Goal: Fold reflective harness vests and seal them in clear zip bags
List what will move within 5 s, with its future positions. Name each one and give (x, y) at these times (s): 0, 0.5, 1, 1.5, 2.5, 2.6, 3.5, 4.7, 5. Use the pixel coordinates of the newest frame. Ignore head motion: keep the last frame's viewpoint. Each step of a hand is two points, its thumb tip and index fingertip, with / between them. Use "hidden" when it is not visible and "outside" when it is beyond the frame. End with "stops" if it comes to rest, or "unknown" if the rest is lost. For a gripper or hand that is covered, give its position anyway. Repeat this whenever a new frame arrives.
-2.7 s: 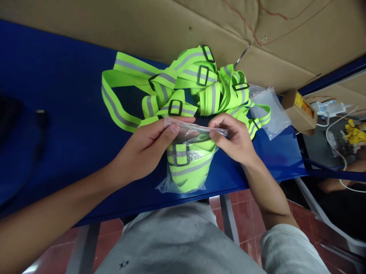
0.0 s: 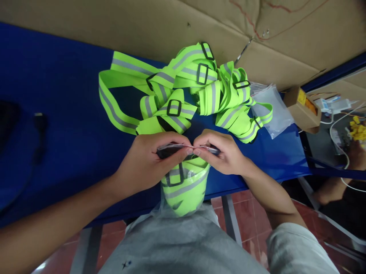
clear zip bag with folded neon vest: (184, 180) (189, 171) hidden (18, 56) hidden hidden hidden hidden hidden
neon reflective harness vest: (149, 97) (149, 97) (149, 97) (149, 97) (170, 133) (166, 124) (159, 154) (192, 128) (189, 171)
left hand: (192, 149)/(192, 151) (175, 123)/(182, 116) (91, 85)/(77, 56) outside (159, 114)/(171, 114) (160, 136)/(166, 91) (143, 124)/(153, 122) unknown
right hand: (193, 153)/(194, 153) (212, 130)/(212, 129) (264, 96)/(254, 89) (263, 113)/(265, 105) (174, 152)/(194, 92) (178, 147)/(206, 83) (212, 145)/(182, 141) (237, 105)/(218, 83) unknown

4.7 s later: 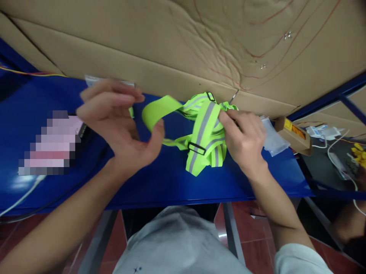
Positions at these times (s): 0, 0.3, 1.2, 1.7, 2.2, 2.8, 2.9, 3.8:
neon reflective harness vest: (199, 135) (197, 154) hidden (215, 93) (211, 104) (224, 103) (223, 100) (206, 118)
right hand: (223, 125)/(212, 115) (222, 133)/(203, 129) unknown

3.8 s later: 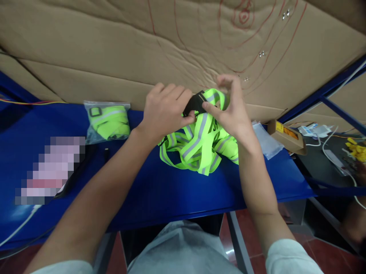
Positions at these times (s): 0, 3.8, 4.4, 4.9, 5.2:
neon reflective harness vest: (196, 133) (201, 172) (195, 183) (195, 186) (194, 186)
left hand: (193, 114)/(194, 107) (139, 118)/(138, 92) (185, 142)/(186, 125) (191, 142)/(189, 125) (184, 140)/(182, 124)
right hand: (204, 103)/(208, 86) (274, 136)/(274, 119) (212, 141)/(204, 123) (207, 140)/(202, 122) (205, 140)/(199, 122)

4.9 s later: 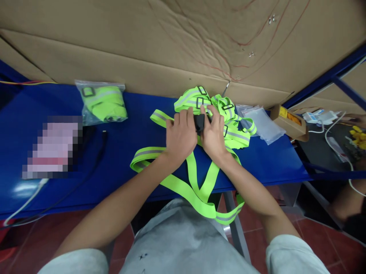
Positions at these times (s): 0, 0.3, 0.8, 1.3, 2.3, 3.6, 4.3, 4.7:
neon reflective harness vest: (193, 167) (192, 168) (192, 169) (191, 166) (182, 168) (187, 162) stops
left hand: (189, 124)/(187, 107) (183, 123)/(180, 105) (183, 124)/(178, 105) (185, 123)/(185, 92) (194, 127)/(189, 127) (195, 137)/(196, 127) (197, 138)/(201, 129) (197, 136)/(199, 133)
right hand: (207, 123)/(202, 103) (204, 123)/(197, 103) (201, 119)/(194, 101) (191, 134)/(194, 106) (194, 124)/(191, 125) (205, 132)/(204, 134) (205, 122)/(200, 124) (199, 124)/(196, 124)

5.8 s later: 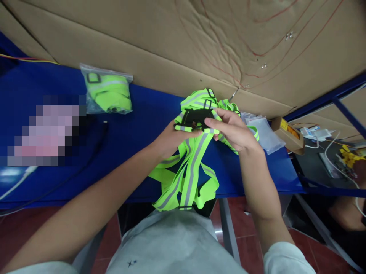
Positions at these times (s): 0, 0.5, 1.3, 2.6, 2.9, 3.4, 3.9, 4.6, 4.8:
neon reflective harness vest: (190, 160) (189, 136) (193, 144) (183, 108) (161, 91) (156, 110) (154, 127) (178, 99) (222, 115)
left hand: (207, 133)/(205, 123) (209, 120)/(214, 123) (227, 109)/(222, 111) (192, 65)/(202, 71) (152, 43)/(171, 47) (123, 40)/(151, 46) (120, 53)/(144, 54) (200, 86)/(206, 73) (244, 130)/(246, 118)
right hand: (203, 120)/(207, 122) (207, 93)/(214, 80) (249, 94)/(240, 72) (234, 106)/(225, 90) (182, 155)/(197, 131) (176, 185)/(170, 155) (193, 196)/(195, 183) (248, 143)/(244, 127) (270, 134)/(251, 92)

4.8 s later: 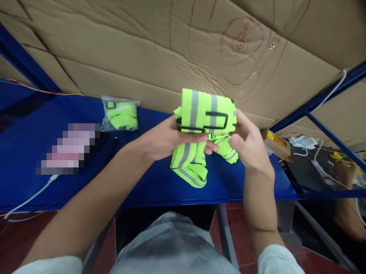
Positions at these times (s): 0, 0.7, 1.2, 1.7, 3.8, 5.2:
neon reflective harness vest: (200, 128) (181, 162) (187, 162) (195, 160) (195, 155) (191, 156)
left hand: (212, 136)/(216, 129) (197, 143)/(203, 144) (198, 158)/(203, 157) (196, 173)/(202, 170) (196, 152)/(202, 160) (202, 157)/(202, 150)
right hand: (227, 137)/(220, 112) (204, 146)/(191, 138) (198, 151)/(198, 137) (214, 137)/(208, 133) unknown

